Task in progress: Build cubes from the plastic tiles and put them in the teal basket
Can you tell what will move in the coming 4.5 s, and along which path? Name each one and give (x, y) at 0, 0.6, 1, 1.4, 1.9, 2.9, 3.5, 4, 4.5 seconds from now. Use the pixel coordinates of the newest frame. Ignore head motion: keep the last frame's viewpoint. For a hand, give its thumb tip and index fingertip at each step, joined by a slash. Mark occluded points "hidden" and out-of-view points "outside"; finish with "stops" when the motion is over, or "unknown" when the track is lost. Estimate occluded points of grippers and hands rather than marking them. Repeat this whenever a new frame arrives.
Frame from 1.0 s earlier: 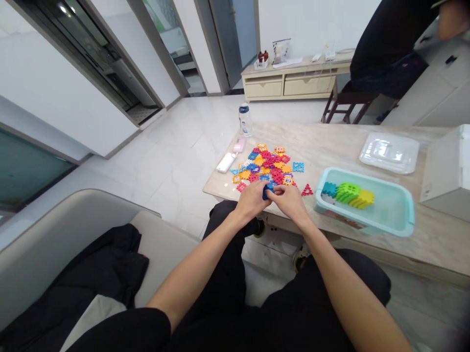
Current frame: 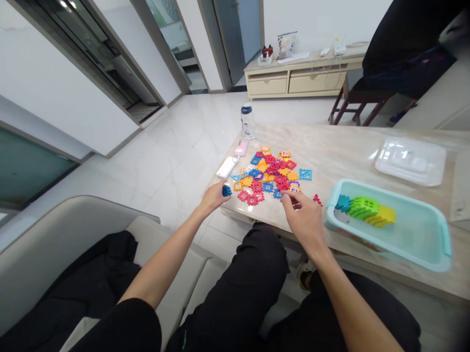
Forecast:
stack of red square tiles: hidden hidden hidden hidden hidden (275, 200) (297, 215) (304, 221) (300, 218)
red square tile: (259, 197) (259, 197) (259, 197) (259, 197) (259, 197) (259, 197) (259, 197) (272, 199) (274, 201)
left hand: (230, 197)/(229, 182) (229, 198)/(229, 184) (235, 201)/(234, 192) (263, 266)/(261, 236) (224, 257)/(228, 240) (209, 242)/(208, 229) (258, 204)/(261, 194) (268, 205)/(268, 197) (269, 206)/(277, 202)
right hand: (286, 196)/(280, 194) (282, 200)/(280, 196) (286, 202)/(285, 196) (276, 228)/(277, 220) (280, 216)/(280, 211) (276, 205)/(271, 198) (296, 220)/(290, 203) (306, 227)/(292, 209) (299, 223)/(290, 207)

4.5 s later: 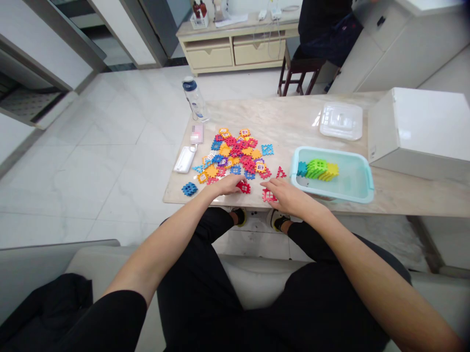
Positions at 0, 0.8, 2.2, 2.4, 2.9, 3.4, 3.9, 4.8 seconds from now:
stack of red square tiles: (269, 195) (254, 188) (262, 177) (263, 177) (262, 178) (265, 173) (265, 174) (262, 177)
left hand: (240, 192)/(246, 185) (249, 198)/(251, 195) (259, 177)/(268, 178) (262, 176)/(270, 176) (260, 177)/(269, 177) (267, 176)/(269, 175) (263, 176)/(260, 178) (255, 168)/(251, 163)
right hand: (270, 200)/(259, 187) (257, 194)/(245, 184) (258, 186)/(254, 166) (259, 186)/(254, 165) (257, 186)/(254, 166) (263, 180)/(258, 163) (263, 182)/(263, 164) (261, 184)/(261, 172)

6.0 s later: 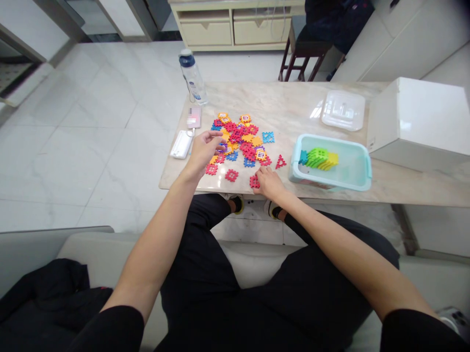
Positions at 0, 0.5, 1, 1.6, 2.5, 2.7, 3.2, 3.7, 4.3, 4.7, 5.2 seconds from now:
red square tile: (231, 175) (231, 175) (231, 175) (231, 175) (225, 170) (221, 172) (220, 171) (227, 149) (289, 157) (295, 153) (279, 156)
left hand: (222, 140)/(223, 136) (214, 165)/(211, 163) (215, 174)/(213, 164) (221, 161)/(224, 157) (198, 156)/(201, 158) (196, 160)/(200, 161) (200, 159)/(203, 161) (234, 153)/(225, 161) (295, 159)/(288, 157) (299, 149)/(296, 156) (283, 156)/(283, 157)
right hand: (256, 189)/(257, 178) (261, 190)/(263, 178) (272, 189)/(274, 182) (260, 186)/(262, 182) (225, 175)/(224, 167) (220, 176)/(221, 170) (223, 175)/(219, 168) (232, 162)/(219, 144) (283, 164)/(284, 146) (287, 161)/(291, 139) (275, 164)/(275, 145)

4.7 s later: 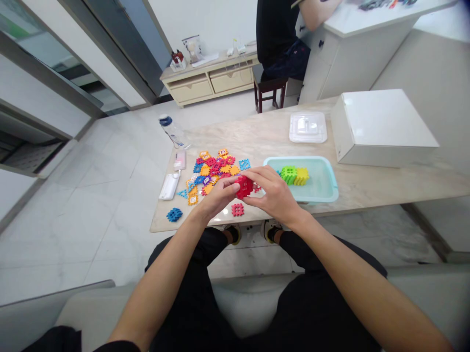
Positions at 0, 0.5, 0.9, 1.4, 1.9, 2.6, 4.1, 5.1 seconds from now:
red square tile: (244, 187) (233, 192) (230, 194) (233, 191) (234, 187) (240, 208) hidden hidden
left hand: (241, 185)/(250, 187) (231, 193)/(241, 190) (228, 196)/(236, 195) (231, 194)/(237, 187) (229, 185)/(229, 188) (209, 182)/(208, 183) (200, 182)/(201, 182) (225, 192)/(221, 195)
right hand: (243, 194)/(236, 177) (231, 199)/(224, 184) (227, 203)/(220, 185) (235, 198)/(228, 183) (234, 195)/(230, 179) (244, 214)/(244, 207) (244, 215)/(246, 206) (245, 214)/(243, 192)

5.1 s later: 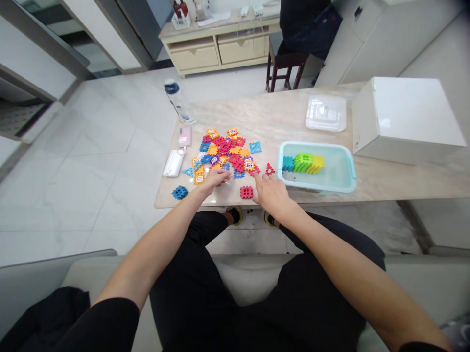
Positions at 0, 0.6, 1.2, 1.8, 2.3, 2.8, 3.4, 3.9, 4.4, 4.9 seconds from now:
stack of red square tiles: (247, 193) (247, 193) (247, 193) (247, 193) (247, 194) (245, 181) (236, 172) (236, 173) (237, 174) (236, 178)
red square tile: hidden (240, 164) (260, 151) (247, 189) hidden hidden hidden hidden hidden hidden
left hand: (234, 173)/(229, 176) (247, 163)/(239, 166) (256, 155)/(252, 158) (208, 158)/(211, 162) (205, 157)/(208, 160) (214, 160)/(218, 163) (234, 171)/(245, 171) (238, 174)/(243, 174) stops
right hand: (255, 197)/(254, 175) (257, 197)/(256, 190) (257, 158)/(258, 140) (249, 196)/(250, 188) (250, 198)/(250, 190) (245, 190)/(246, 181) (241, 179)/(231, 161) (232, 183)/(224, 162) (230, 181)/(225, 164) (229, 186)/(225, 167)

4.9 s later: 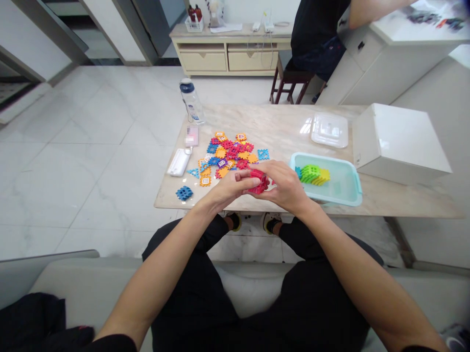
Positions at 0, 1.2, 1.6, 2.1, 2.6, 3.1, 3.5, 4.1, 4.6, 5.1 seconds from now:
stack of red square tiles: (258, 182) (258, 174) (256, 174) (255, 173) (251, 183) (248, 183) (250, 190) (253, 192) stops
left hand: (262, 181)/(262, 181) (265, 179)/(257, 171) (257, 176)/(253, 171) (255, 173)/(250, 171) (253, 181)/(247, 184) (249, 179)/(247, 183) (252, 188)/(249, 192) (253, 193)/(247, 197) (253, 193)/(247, 196) (250, 192)/(250, 186)
right hand: (248, 189)/(246, 170) (256, 178)/(254, 167) (255, 178)/(253, 165) (258, 179)/(255, 166) (251, 190)/(251, 178) (250, 179)/(250, 179) (253, 189)/(254, 191) (254, 192)/(257, 195) stops

